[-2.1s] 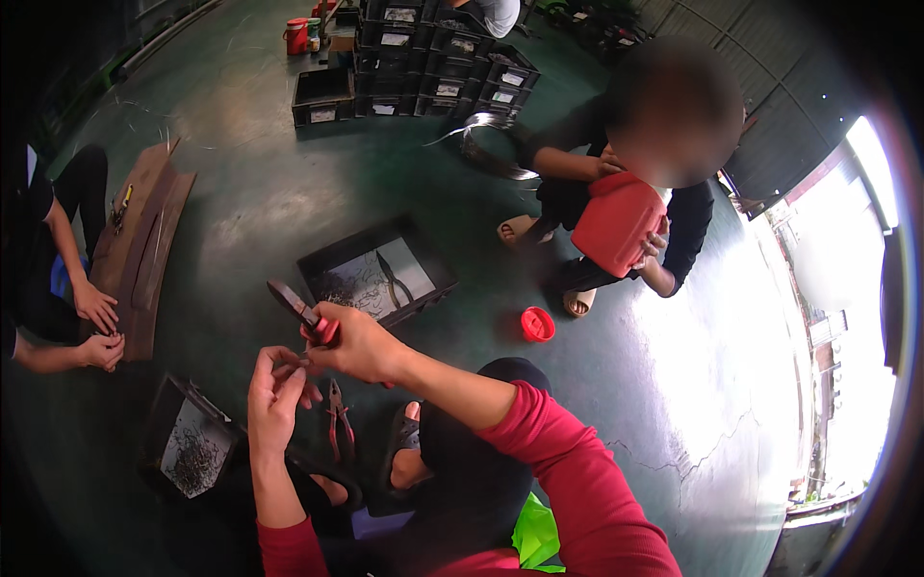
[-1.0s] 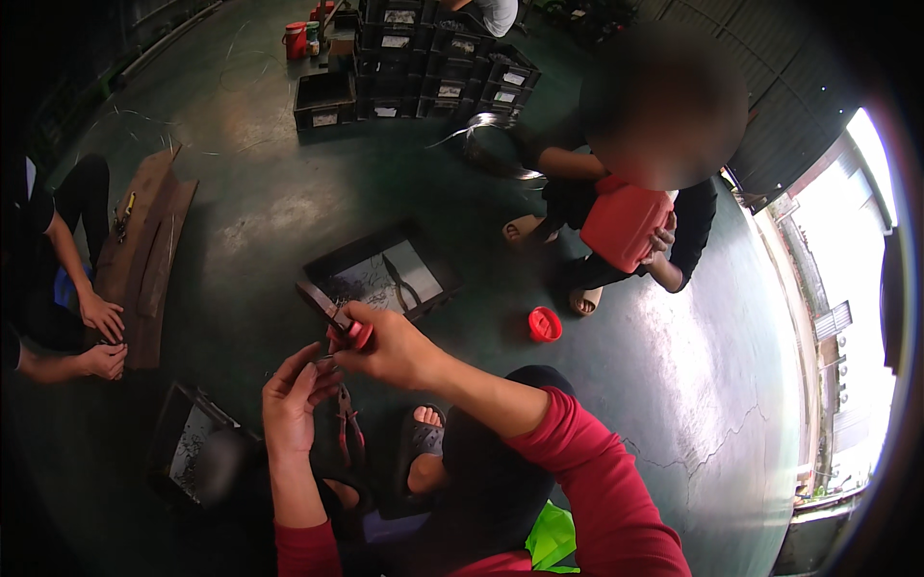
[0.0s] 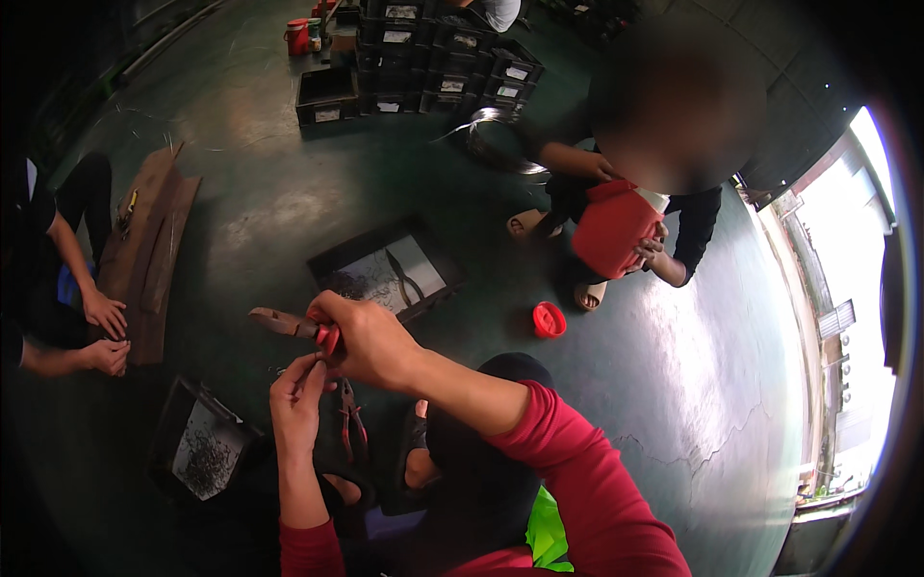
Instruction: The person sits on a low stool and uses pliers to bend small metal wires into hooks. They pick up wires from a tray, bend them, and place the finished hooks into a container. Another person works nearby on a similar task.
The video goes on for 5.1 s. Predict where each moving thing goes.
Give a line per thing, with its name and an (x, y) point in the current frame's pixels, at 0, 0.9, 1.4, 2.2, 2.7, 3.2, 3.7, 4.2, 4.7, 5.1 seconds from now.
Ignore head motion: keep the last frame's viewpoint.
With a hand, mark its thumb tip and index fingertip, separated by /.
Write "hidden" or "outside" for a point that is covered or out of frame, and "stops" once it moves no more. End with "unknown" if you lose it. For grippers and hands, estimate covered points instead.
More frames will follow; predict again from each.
large red-handled pliers: (316, 333) (322, 339) (350, 325) (345, 362) (314, 393) (313, 395) (313, 394) (316, 392) (373, 325) (376, 322)
small bent wire hook: (313, 361) hidden hidden (254, 353) (239, 359) (244, 358) (247, 356) (252, 355) (328, 269) (335, 270)
left hand: (319, 364)/(327, 353) (311, 363)/(320, 352) (306, 363)/(319, 355) (257, 351)/(258, 344) (237, 357)/(234, 353) (242, 357)/(239, 355) (245, 356)/(242, 353) (249, 352)/(248, 348) (351, 404)/(322, 397) (352, 433)/(334, 420)
right hand: (332, 366)/(321, 316) (329, 359)/(326, 317) (334, 348)/(333, 328) (333, 383)/(333, 373) (299, 415)/(305, 418) (294, 414)/(304, 419) (296, 414)/(306, 417) (298, 405)/(314, 420) (351, 325)/(361, 345) (352, 322)/(364, 340)

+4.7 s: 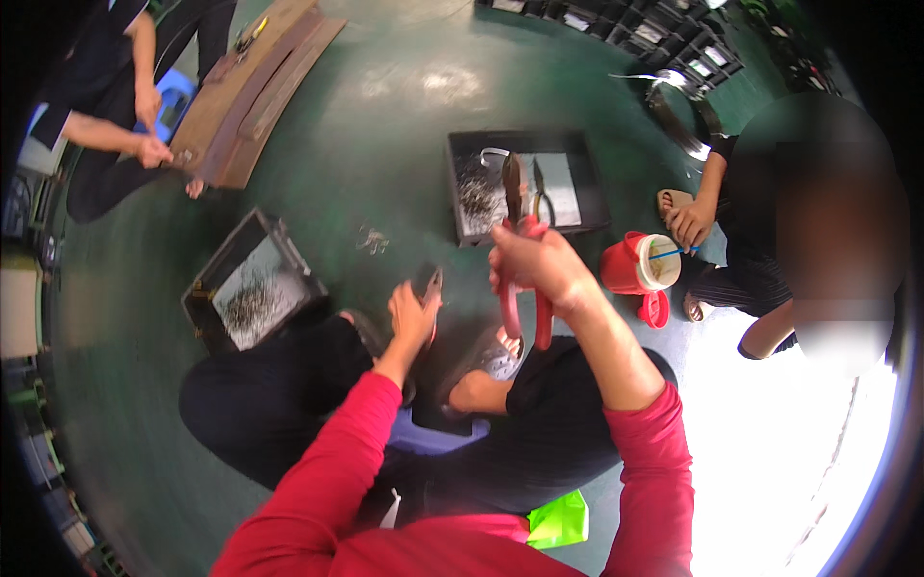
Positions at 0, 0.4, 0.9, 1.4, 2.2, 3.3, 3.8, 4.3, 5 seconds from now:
large red-handled pliers: (520, 238) (520, 235) (495, 230) (490, 219) (488, 229) (482, 227) (482, 231) (493, 234) (505, 233)
red and black pliers: (430, 299) (416, 304) (399, 254) (417, 254) (402, 261) (397, 277) (384, 283) (364, 305) (348, 315)
small bent wire hook: (494, 153) (499, 157) (460, 159) (455, 153) (446, 164) (443, 163) (440, 164) (442, 175) (448, 183)
left hand: (434, 298)/(406, 278) (419, 325)/(406, 304) (412, 279)/(407, 263) (422, 276)/(419, 262) (421, 281)/(401, 235) (430, 287)/(405, 241) (427, 286)/(402, 240) (432, 300)/(418, 265) (438, 304)/(432, 279)
right hand: (496, 227)/(495, 252) (496, 223)/(497, 247) (460, 224)/(472, 249) (460, 220)/(472, 248) (457, 229)/(475, 252) (458, 226)/(474, 249) (449, 237)/(478, 245) (468, 238)/(503, 234) (486, 241)/(513, 233)

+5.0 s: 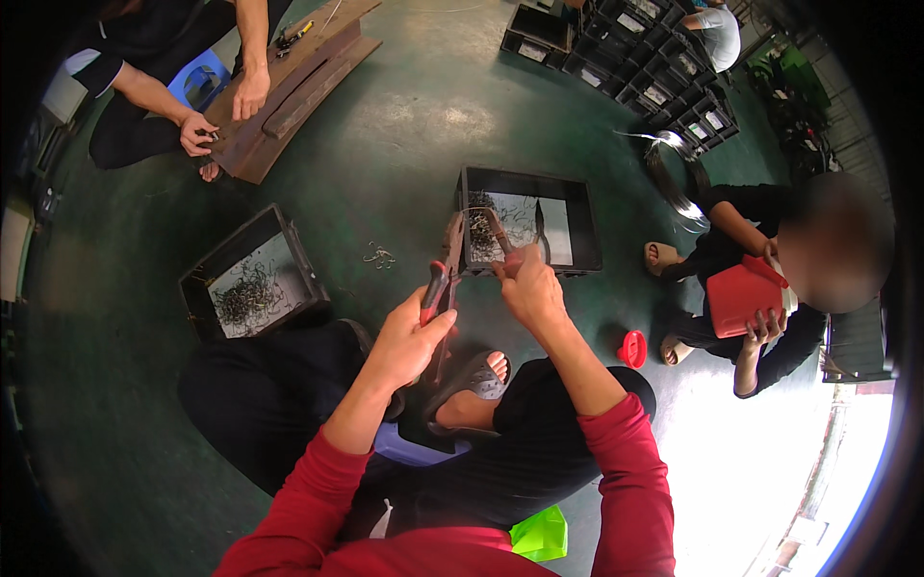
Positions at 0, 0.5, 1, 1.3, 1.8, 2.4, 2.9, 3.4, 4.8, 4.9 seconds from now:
large red-handled pliers: (514, 261) (523, 263) (544, 241) (535, 203) (552, 215) (503, 300) (470, 307) (457, 297) (497, 246) (500, 241)
red and black pliers: (439, 280) (429, 300) (428, 319) (415, 311) (416, 319) (416, 328) stops
small bent wire hook: (474, 209) (501, 192) hidden hidden hidden hidden hidden hidden hidden hidden
left hand: (454, 314)/(449, 292) (438, 321)/(430, 299) (418, 345)/(409, 316) (404, 336)/(393, 307) (415, 345)/(398, 315) (361, 277)/(357, 251) (374, 282)/(373, 276) (367, 270)/(365, 265) (475, 269)/(479, 265) (476, 268)/(480, 263)
right hand: (497, 266)/(520, 262) (498, 256)/(502, 268) (529, 225)/(527, 232) (522, 181)/(498, 203) (523, 194)/(499, 219) (477, 300)/(478, 309) (453, 320)/(461, 319) (441, 312)/(451, 308) (486, 270)/(503, 251) (486, 268)/(503, 250)

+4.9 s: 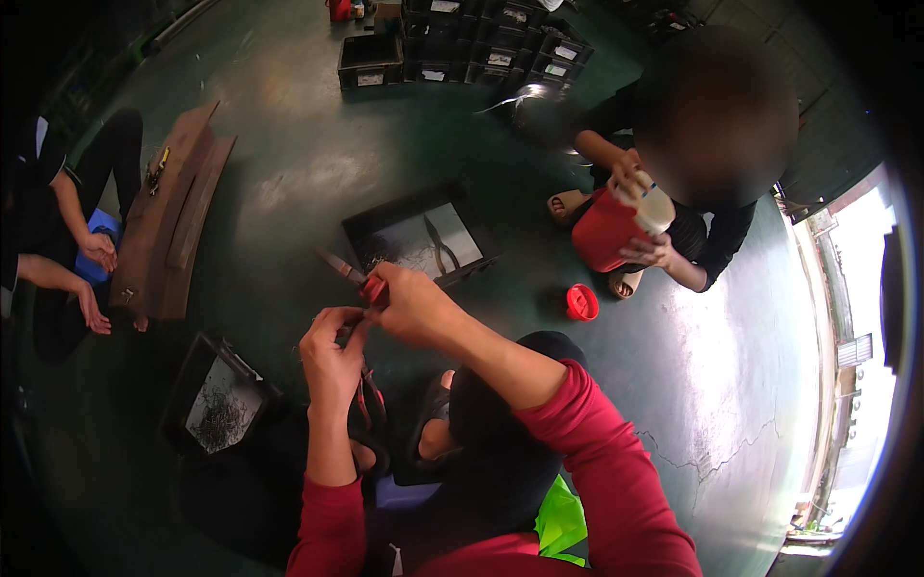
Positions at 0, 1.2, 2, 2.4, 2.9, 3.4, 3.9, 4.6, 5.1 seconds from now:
large red-handled pliers: (370, 286) (373, 319) (356, 338) (353, 337) (357, 335) (422, 291) (408, 285) (383, 281) (383, 283)
red and black pliers: (368, 394) (368, 394) (368, 394) (368, 394) (368, 394) (364, 375) (342, 367) (321, 319) (321, 320)
small bent wire hook: (358, 319) (289, 296) (274, 306) (278, 305) (289, 298) (327, 259) (365, 222) (334, 237) (335, 235)
left hand: (359, 320)/(360, 315) (293, 303)/(290, 297) (272, 305)/(269, 302) (274, 306)/(269, 303) (289, 307)/(284, 298) (391, 403)/(355, 381) (355, 383)/(347, 370) (345, 354)/(319, 310) (344, 357)/(319, 308)
right hand: (367, 317)/(378, 292) (364, 345)/(361, 331) (344, 366)/(349, 348) (340, 362)/(347, 350) (341, 353)/(353, 356) (396, 289)/(405, 302) (382, 270)/(392, 297) (358, 290)/(383, 304) (358, 290)/(386, 298)

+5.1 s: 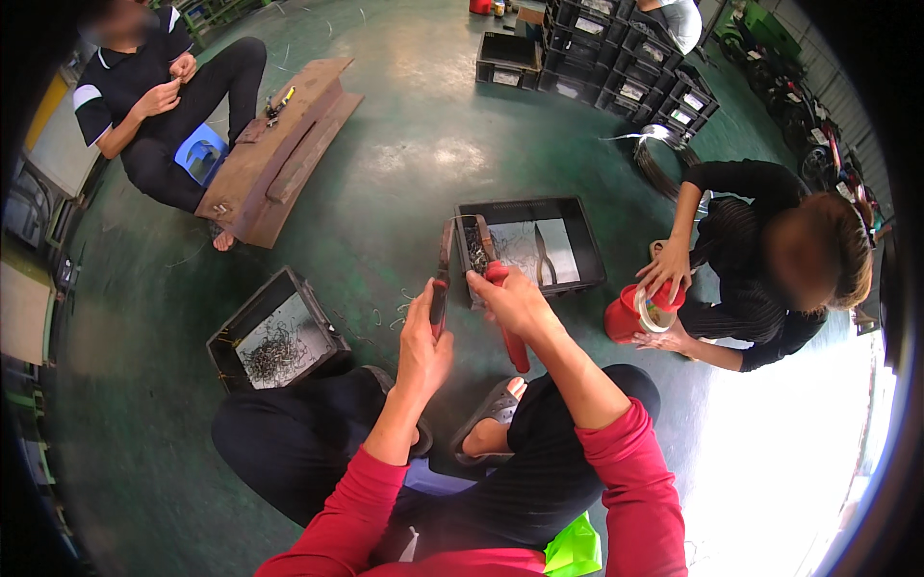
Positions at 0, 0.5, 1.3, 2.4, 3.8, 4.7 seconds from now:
large red-handled pliers: (497, 276) (512, 278) (533, 277) (494, 317) (508, 326) (511, 322)
red and black pliers: (439, 291) (446, 301) (451, 310) (441, 365) stops
small bent wire hook: (465, 216) (471, 224) (499, 220) (441, 274) (465, 298) (473, 299)
left hand: (437, 334)/(430, 280) (445, 350)/(447, 300) (446, 347)/(444, 309) (434, 279)/(437, 268) (471, 309)/(463, 295) (471, 305)/(466, 290)
right hand: (472, 274)/(493, 290) (489, 282)/(523, 278) (503, 271)/(518, 285) (476, 330)/(500, 320) (486, 343)/(499, 331) (489, 335)/(501, 321)

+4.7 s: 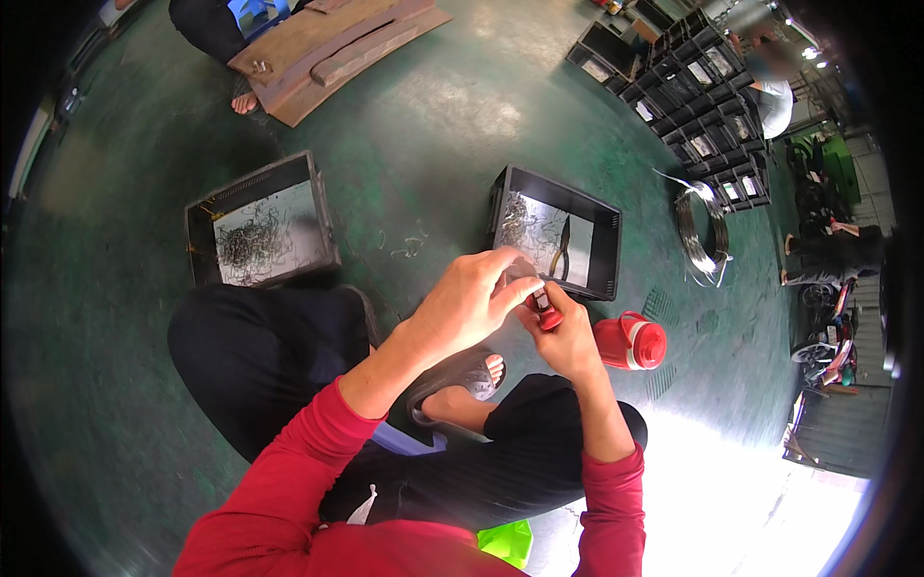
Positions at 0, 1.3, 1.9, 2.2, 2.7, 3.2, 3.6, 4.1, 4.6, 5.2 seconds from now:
large red-handled pliers: (546, 312) (523, 306) (532, 302) (522, 306) (538, 309) (537, 304) (568, 300) (602, 302) (559, 303) (519, 300)
small bent wire hook: (525, 274) (494, 224) (501, 237) (491, 248) (514, 254) (502, 246) (480, 223) (493, 241) (533, 223) (506, 220)
left hand: (533, 284)/(530, 265) (482, 229)/(483, 219) (478, 221)/(495, 210) (490, 249)/(511, 247) (504, 257)/(524, 252) (497, 250)/(508, 255) (478, 227)/(486, 231) (492, 243)/(499, 247) (527, 219)/(527, 213) (492, 216)/(495, 207)
right hand: (520, 315)/(535, 306) (496, 317)/(492, 313) (507, 312)/(516, 304) (501, 315)/(515, 308) (511, 318)/(523, 305) (513, 317)/(525, 305) (546, 308)/(564, 308) (580, 306)/(598, 306) (540, 304)/(534, 313) (492, 310)/(489, 305)

